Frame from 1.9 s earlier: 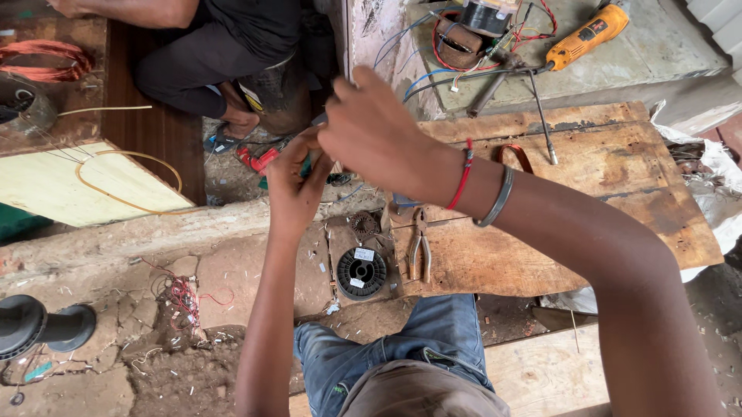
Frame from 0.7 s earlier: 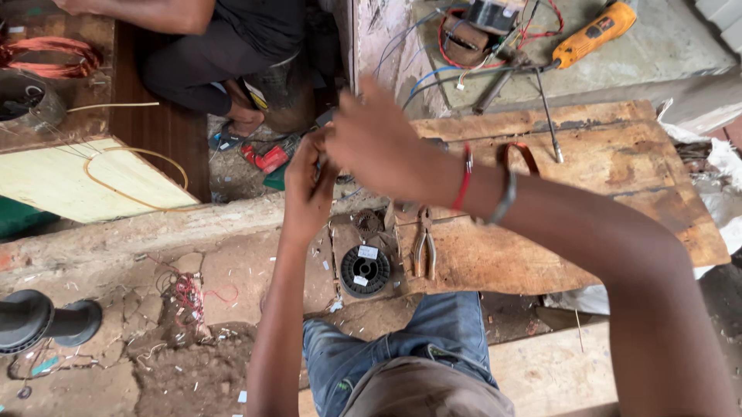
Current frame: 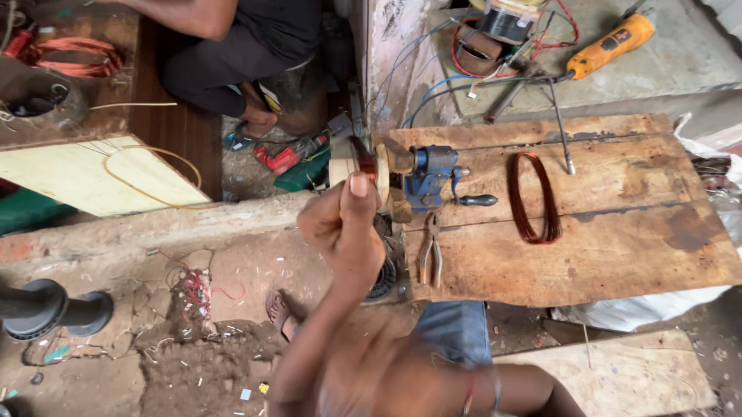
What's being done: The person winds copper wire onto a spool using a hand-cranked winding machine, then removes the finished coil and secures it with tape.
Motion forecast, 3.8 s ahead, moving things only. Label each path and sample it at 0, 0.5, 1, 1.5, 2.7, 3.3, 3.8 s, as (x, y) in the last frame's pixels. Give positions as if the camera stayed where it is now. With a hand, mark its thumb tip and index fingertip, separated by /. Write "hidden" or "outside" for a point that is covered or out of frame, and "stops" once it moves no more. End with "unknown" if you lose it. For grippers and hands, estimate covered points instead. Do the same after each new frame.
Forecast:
finished copper wire coil: (366, 166) (366, 166) (366, 166) (361, 167) (350, 136) (336, 142) (367, 259)
wooden winding arm with two spools: (380, 171) (380, 171) (380, 171) (375, 166) (381, 125) (377, 137) (377, 137)
left hand: (355, 195)/(364, 231) (389, 249)/(398, 243) (356, 186)/(357, 187) (345, 114)/(358, 137) (373, 66)/(364, 89) (343, 52)/(325, 83) (331, 232)/(339, 262)
right hand: (493, 246)/(483, 255) (436, 218)/(439, 214) (421, 169)/(415, 169) (343, 235)/(364, 191) (360, 192)/(343, 196) (335, 196)/(329, 192) (372, 257)/(368, 261)

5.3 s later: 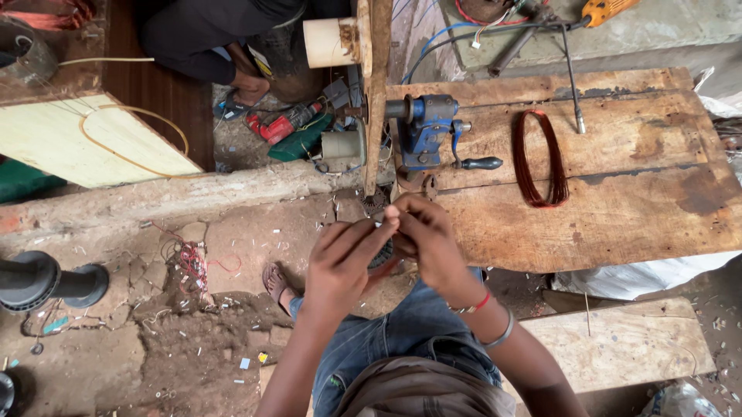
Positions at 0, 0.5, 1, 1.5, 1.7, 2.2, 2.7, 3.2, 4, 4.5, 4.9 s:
finished copper wire coil: (373, 264) (351, 252) (368, 241) (364, 224) (362, 225) (549, 138) (526, 151) stops
wooden winding arm with two spools: (376, 102) (376, 102) (376, 102) (376, 102) (376, 102) (376, 102) (376, 102) (371, 107) (374, 129) (372, 106) (383, 114)
blue crank with black handle: (478, 163) (478, 163) (478, 163) (478, 163) (478, 163) (478, 163) (478, 153) (475, 164) (483, 162) (511, 130) (516, 82)
newly wound copper wire coil: hidden hidden hidden hidden hidden hidden hidden hidden hidden (349, 97) (359, 119)
left hand: (360, 230)/(378, 218) (359, 235)/(370, 228) (365, 236)/(378, 230) (321, 224)/(310, 208) (302, 207)/(297, 187) (316, 211)/(319, 195) (365, 144)/(342, 117) (351, 251)/(367, 260) (360, 254)/(374, 264) stops
right hand: (397, 213)/(398, 205) (387, 226)/(388, 223) (391, 241)/(388, 238) (404, 259)/(405, 261) (434, 265)/(429, 267) (543, 178)/(539, 171) (458, 152)/(458, 141) (454, 154)/(457, 163) (466, 151)/(479, 171) (499, 83)/(509, 114) (512, 49)/(507, 66)

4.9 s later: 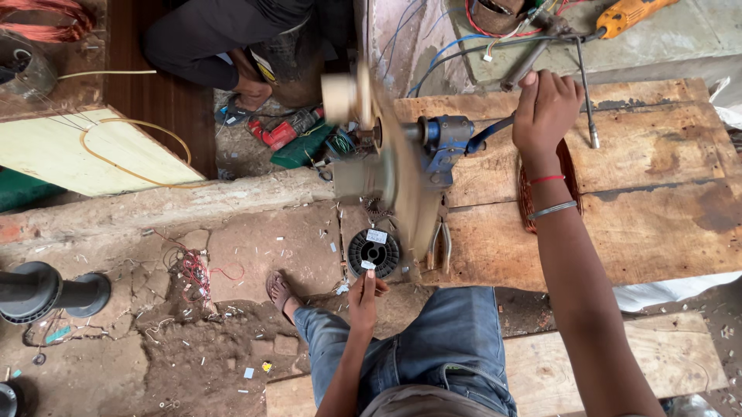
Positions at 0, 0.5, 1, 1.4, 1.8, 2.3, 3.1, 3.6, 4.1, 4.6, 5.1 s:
wooden winding arm with two spools: (394, 141) (388, 141) (387, 149) (392, 151) (390, 151) (379, 127) (385, 133) (386, 141) (383, 138) (385, 122) (391, 142)
blue crank with black handle: (536, 107) (511, 86) (489, 120) (486, 170) (509, 209) (536, 142) (484, 107) (482, 178) (524, 196) (536, 104) (493, 97)
newly wound copper wire coil: (366, 139) (375, 147) (369, 163) (373, 150) (371, 146) (357, 133) (359, 128) (360, 144) (356, 124) (362, 131) (376, 155)
right hand: (532, 72)/(526, 88) (511, 93)/(506, 78) (489, 141)/(478, 118) (484, 176)/(475, 168) (501, 209)/(500, 197) (537, 138)/(524, 131) (481, 108)/(473, 102) (476, 182)/(471, 178) (519, 190)/(509, 183) (530, 108)/(523, 95) (485, 107)/(485, 97)

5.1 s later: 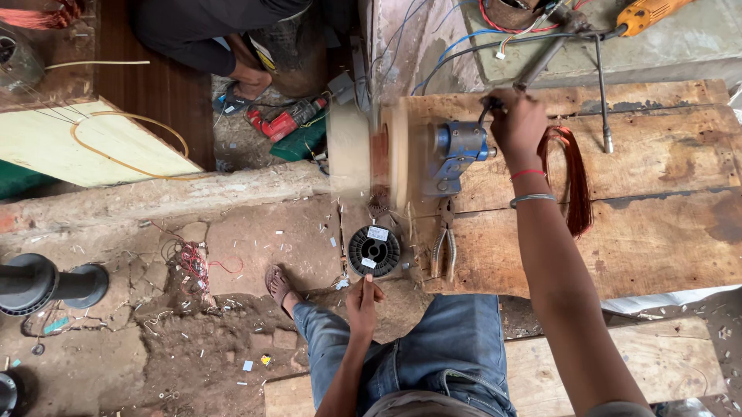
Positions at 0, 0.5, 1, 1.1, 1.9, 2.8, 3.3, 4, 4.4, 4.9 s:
wooden winding arm with two spools: (397, 148) (392, 131) (392, 141) (390, 143) (395, 153) (392, 140) (394, 136) (393, 133) (392, 155) (393, 136)
blue crank with black handle: (504, 103) (493, 176) (535, 206) (542, 192) (505, 107) (533, 208) (554, 112) (496, 154) (507, 209) (556, 157)
newly wound copper wire coil: (379, 156) (367, 130) (363, 128) (362, 140) (380, 161) (361, 124) (364, 138) (366, 135) (374, 166) (365, 137)
right hand: (494, 110)/(495, 100) (483, 180)/(477, 176) (530, 200)/(520, 194) (541, 187)/(529, 178) (492, 108)/(492, 99) (528, 208)/(523, 198) (546, 119)/(542, 98) (484, 165)/(480, 148) (497, 212)/(495, 200) (553, 149)/(541, 140)

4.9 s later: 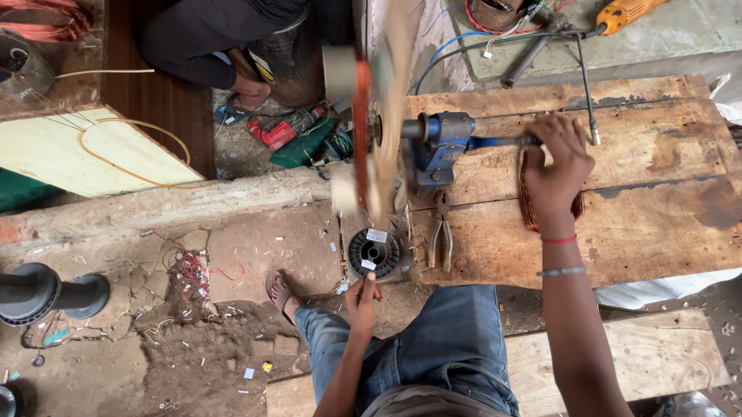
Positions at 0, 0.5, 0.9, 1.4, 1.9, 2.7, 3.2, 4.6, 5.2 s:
wooden winding arm with two spools: (387, 127) (391, 137) (390, 129) (386, 128) (387, 133) (390, 148) (387, 142) (380, 124) (386, 133)
blue crank with black handle: (543, 140) (504, 86) (487, 142) (511, 199) (538, 108) (488, 157) (519, 193) (490, 182) (546, 139)
newly wound copper wire coil: (361, 131) (362, 129) (365, 123) (364, 120) (359, 122) (371, 159) (368, 142) (354, 108) (357, 133)
right hand: (539, 133)/(527, 124) (497, 94)/(496, 68) (472, 147)/(471, 133) (496, 197)/(498, 193) (532, 112)/(526, 99) (477, 156)/(475, 150) (505, 189)/(505, 185) (476, 184)/(475, 183) (536, 132)/(527, 129)

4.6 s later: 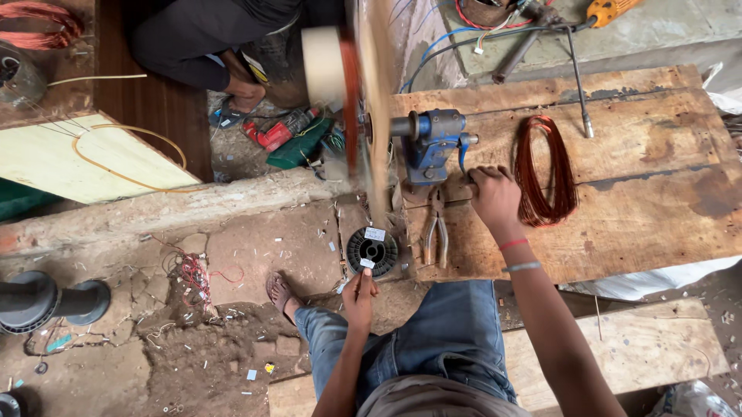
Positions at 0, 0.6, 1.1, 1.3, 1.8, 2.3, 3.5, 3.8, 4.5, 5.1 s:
wooden winding arm with two spools: (376, 122) (381, 130) (390, 133) (384, 134) (379, 134) (383, 120) (380, 134) (387, 133) (386, 141) (380, 142)
blue crank with black handle: (486, 178) (538, 134) (493, 84) (480, 112) (492, 191) (539, 139) (495, 191) (529, 183) (496, 84) (484, 175)
newly wound copper wire coil: (350, 107) (353, 131) (361, 130) (354, 136) (351, 133) (354, 123) (352, 134) (364, 131) (358, 142) (359, 146)
right hand: (472, 181)/(471, 179) (528, 127)/(520, 124) (482, 86)/(482, 81) (472, 113)/(469, 111) (484, 194)/(481, 188) (530, 136)/(522, 126) (479, 192)/(480, 189) (514, 176)/(512, 173) (485, 91)/(481, 80) (471, 181)/(469, 173)

